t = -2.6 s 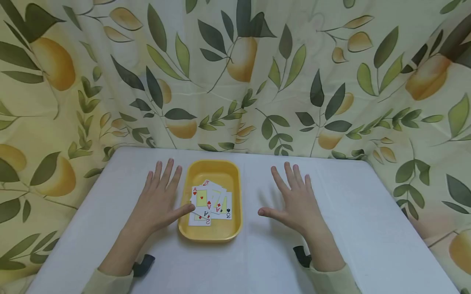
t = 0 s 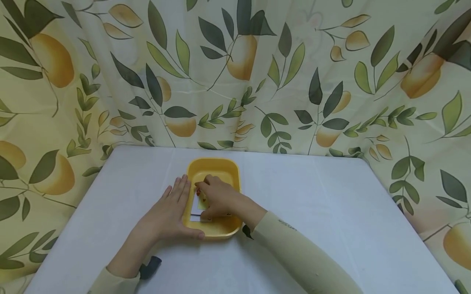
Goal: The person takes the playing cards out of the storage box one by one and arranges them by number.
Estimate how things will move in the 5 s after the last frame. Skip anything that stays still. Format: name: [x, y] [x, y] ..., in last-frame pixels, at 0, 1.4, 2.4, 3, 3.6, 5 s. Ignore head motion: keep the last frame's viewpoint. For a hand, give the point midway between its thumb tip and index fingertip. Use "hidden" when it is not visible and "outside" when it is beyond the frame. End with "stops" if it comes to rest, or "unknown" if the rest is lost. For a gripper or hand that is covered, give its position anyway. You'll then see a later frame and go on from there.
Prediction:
ace of hearts card: [201, 198] [231, 182] [212, 190] [238, 177] [253, 173] [253, 179]
right hand: [207, 201] [234, 182] [217, 191] [242, 178] [257, 172] [254, 172]

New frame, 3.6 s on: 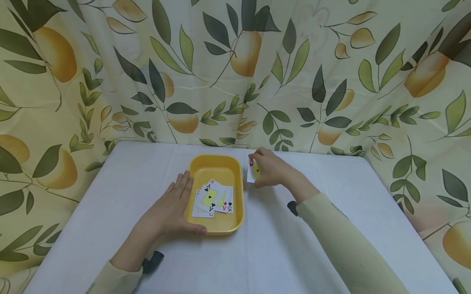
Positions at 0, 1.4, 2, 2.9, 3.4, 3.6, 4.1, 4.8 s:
ace of clubs card: [210, 198] [210, 198] [210, 198] [207, 193] [218, 184] [231, 175] [258, 170] [275, 169]
right hand: [259, 170] [256, 169] [216, 193] [214, 192] [225, 181] [237, 175] [262, 170] [279, 170]

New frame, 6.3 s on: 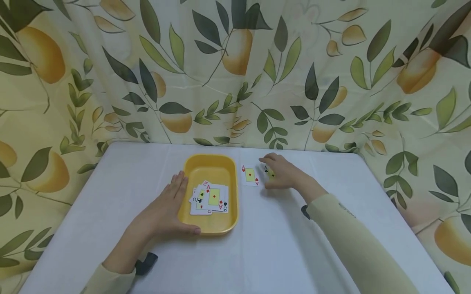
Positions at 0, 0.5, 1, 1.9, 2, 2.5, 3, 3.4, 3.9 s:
ace of diamonds card: [214, 198] [214, 198] [210, 197] [208, 195] [209, 192] [227, 180] [254, 173] [274, 171] [290, 172]
right hand: [269, 172] [221, 190] [215, 203] [212, 196] [213, 194] [231, 180] [260, 174] [278, 172] [294, 172]

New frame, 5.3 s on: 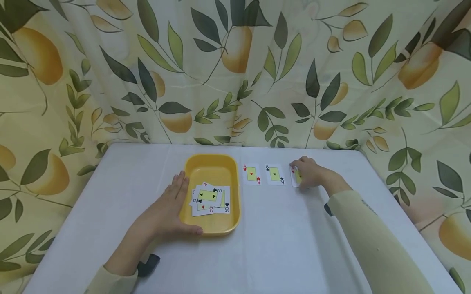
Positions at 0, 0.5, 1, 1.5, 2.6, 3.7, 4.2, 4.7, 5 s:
two of clubs card: [208, 196] [208, 196] [199, 198] [205, 198] [212, 189] [253, 189] [259, 194] [258, 199] [253, 200]
right hand: [302, 176] [264, 170] [219, 206] [216, 205] [215, 190] [255, 186] [262, 193] [260, 199] [256, 200]

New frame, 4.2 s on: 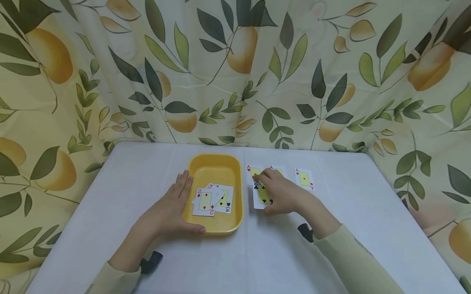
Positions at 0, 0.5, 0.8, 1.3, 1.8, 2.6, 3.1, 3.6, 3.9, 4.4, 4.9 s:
two of clubs card: [262, 194] [261, 200] [257, 200] stops
two of diamonds card: [205, 202] [205, 202] [205, 202] [205, 202] [205, 202] [205, 202] [204, 203] [204, 205] [205, 203] [209, 196] [224, 183]
right hand: [266, 194] [264, 200] [259, 201] [258, 201] [252, 186] [214, 201] [211, 206] [210, 207] [211, 205] [215, 197] [229, 184]

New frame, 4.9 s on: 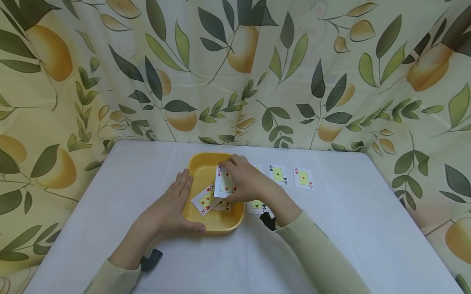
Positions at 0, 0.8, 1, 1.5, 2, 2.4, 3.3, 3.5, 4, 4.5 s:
two of diamonds card: [224, 182] [256, 181] [259, 185] [272, 193] [279, 199] [283, 200] stops
right hand: [229, 183] [260, 182] [264, 185] [275, 193] [282, 199] [287, 200] [228, 192] [216, 195] [212, 201] [211, 197]

